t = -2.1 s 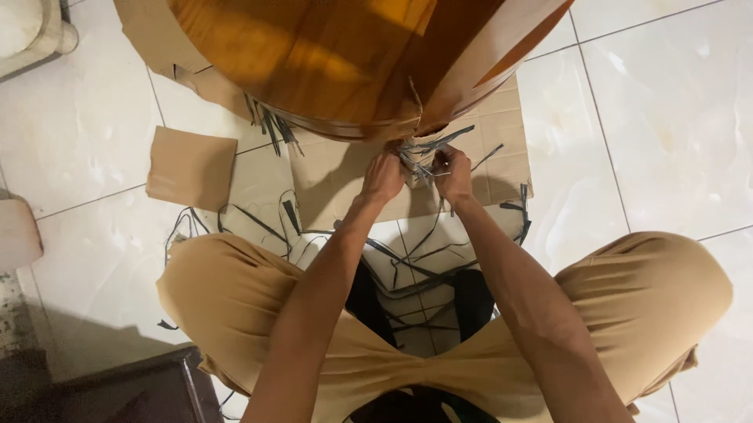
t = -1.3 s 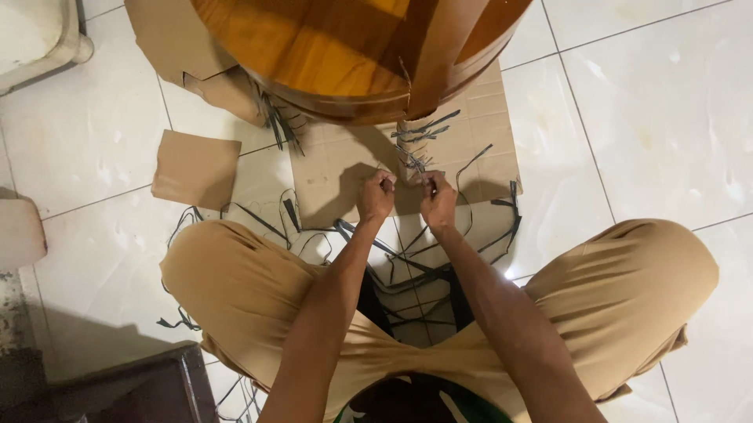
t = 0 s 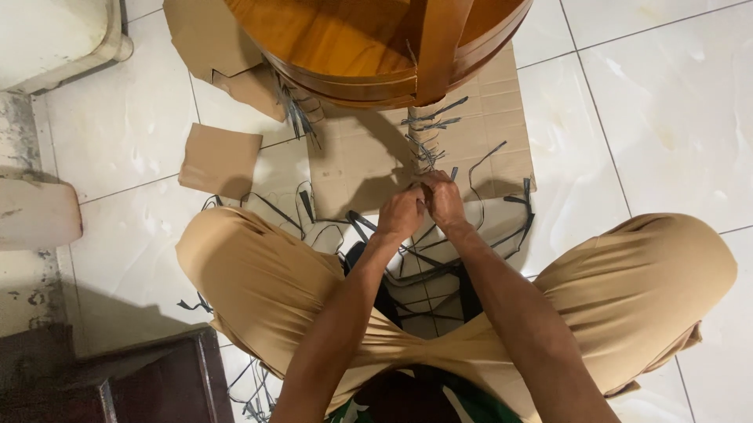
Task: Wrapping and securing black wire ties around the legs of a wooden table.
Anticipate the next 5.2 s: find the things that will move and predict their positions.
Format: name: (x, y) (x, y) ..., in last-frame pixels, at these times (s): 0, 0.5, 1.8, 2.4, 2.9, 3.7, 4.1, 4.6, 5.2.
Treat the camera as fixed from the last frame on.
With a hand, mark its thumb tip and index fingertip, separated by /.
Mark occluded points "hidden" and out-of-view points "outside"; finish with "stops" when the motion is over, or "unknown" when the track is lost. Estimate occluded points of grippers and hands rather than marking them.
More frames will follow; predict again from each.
black tie strip: (422, 183) (419, 171) (420, 177) (427, 174) (428, 170) (425, 169) (424, 175) (425, 173) (426, 163)
left hand: (419, 201)/(424, 203) (408, 179)/(417, 167) (401, 177)/(405, 176) (392, 172)/(391, 169) (416, 174)/(412, 174) (415, 169)/(415, 177) (414, 171)/(412, 176) (416, 170)/(408, 168) (417, 170)/(411, 167)
right hand: (420, 188)/(415, 180) (415, 184)/(414, 181) (430, 182)/(429, 183) (455, 187)/(457, 181) (429, 180)/(433, 180) (422, 175)/(418, 185) (419, 177)/(417, 185) (419, 177)/(421, 185) (426, 168)/(421, 173)

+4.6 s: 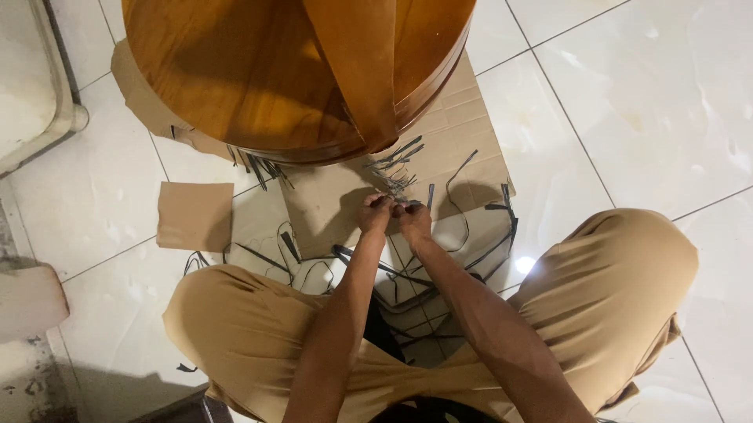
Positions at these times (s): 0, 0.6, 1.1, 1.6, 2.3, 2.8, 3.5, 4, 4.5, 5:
black tie strip: (449, 192) (449, 192) (449, 192) (449, 192) (443, 205) (430, 204) (421, 200) (437, 178) (414, 191) (407, 200)
left hand: (391, 196)/(383, 195) (391, 197)/(384, 195) (390, 204)/(390, 199) (381, 202)/(382, 200) (377, 209)/(374, 203) (382, 215)/(378, 208) (384, 219)/(381, 213) (372, 215)/(373, 209) (385, 209)/(387, 213) (385, 219)/(391, 218)
right hand: (393, 206)/(398, 212) (398, 198)/(394, 203) (398, 198)/(395, 203) (412, 198)/(411, 199) (450, 210)/(453, 210) (435, 202)/(427, 207) (430, 201)/(424, 203) (433, 171)/(427, 171) (407, 186)/(409, 187) (421, 192)/(425, 194)

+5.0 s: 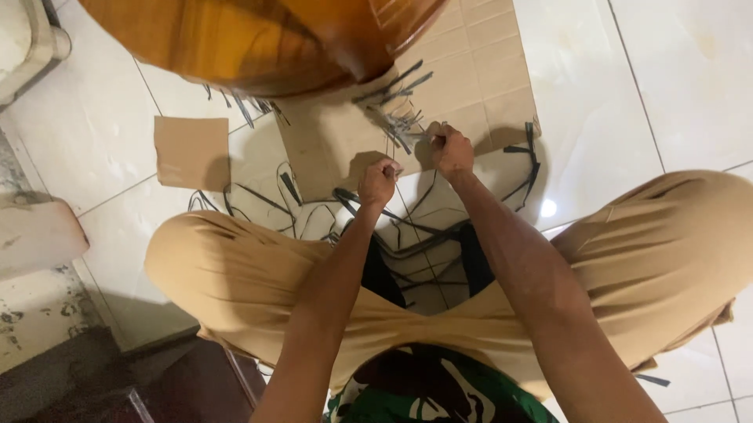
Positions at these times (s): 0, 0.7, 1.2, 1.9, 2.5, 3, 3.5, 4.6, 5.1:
black tie strip: (414, 147) (402, 156) (405, 162) (407, 158) (399, 159) (394, 159) (405, 157) stops
left hand: (392, 167)/(399, 166) (393, 185)/(401, 182) (407, 195)/(411, 192) (401, 152)/(398, 145) (394, 146)/(408, 154) (394, 149)/(395, 158) (404, 152)/(403, 165) (399, 158)/(400, 156) (406, 164)/(402, 160)
right hand: (434, 137)/(438, 139) (430, 160)/(427, 158) (411, 173)/(407, 172) (402, 167)/(401, 170) (389, 170)/(392, 175) (389, 169)/(389, 172) (410, 160)/(409, 165) (417, 155)/(422, 156) (426, 146)/(422, 150)

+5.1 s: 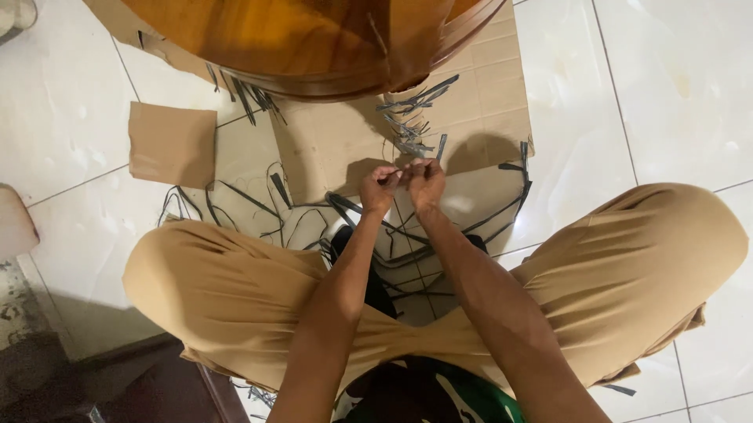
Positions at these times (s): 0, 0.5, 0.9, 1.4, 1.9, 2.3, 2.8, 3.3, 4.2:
black tie strip: (404, 168) (410, 159) (416, 151) (406, 156) (396, 165) stops
left hand: (400, 173)/(396, 169) (359, 163)/(360, 162) (389, 161)/(387, 157) (389, 161)/(391, 161) (388, 159)/(384, 156) (387, 161)/(383, 156) (388, 164)/(382, 160) (388, 169)/(388, 164) (386, 174)/(386, 170)
right hand: (422, 157)/(418, 160) (451, 146)/(446, 149) (443, 159)/(449, 162) (412, 170)/(414, 161) (398, 169)/(393, 173) (396, 173)/(394, 175) (399, 163)/(401, 163) (398, 167)/(405, 165) (394, 172)/(391, 168)

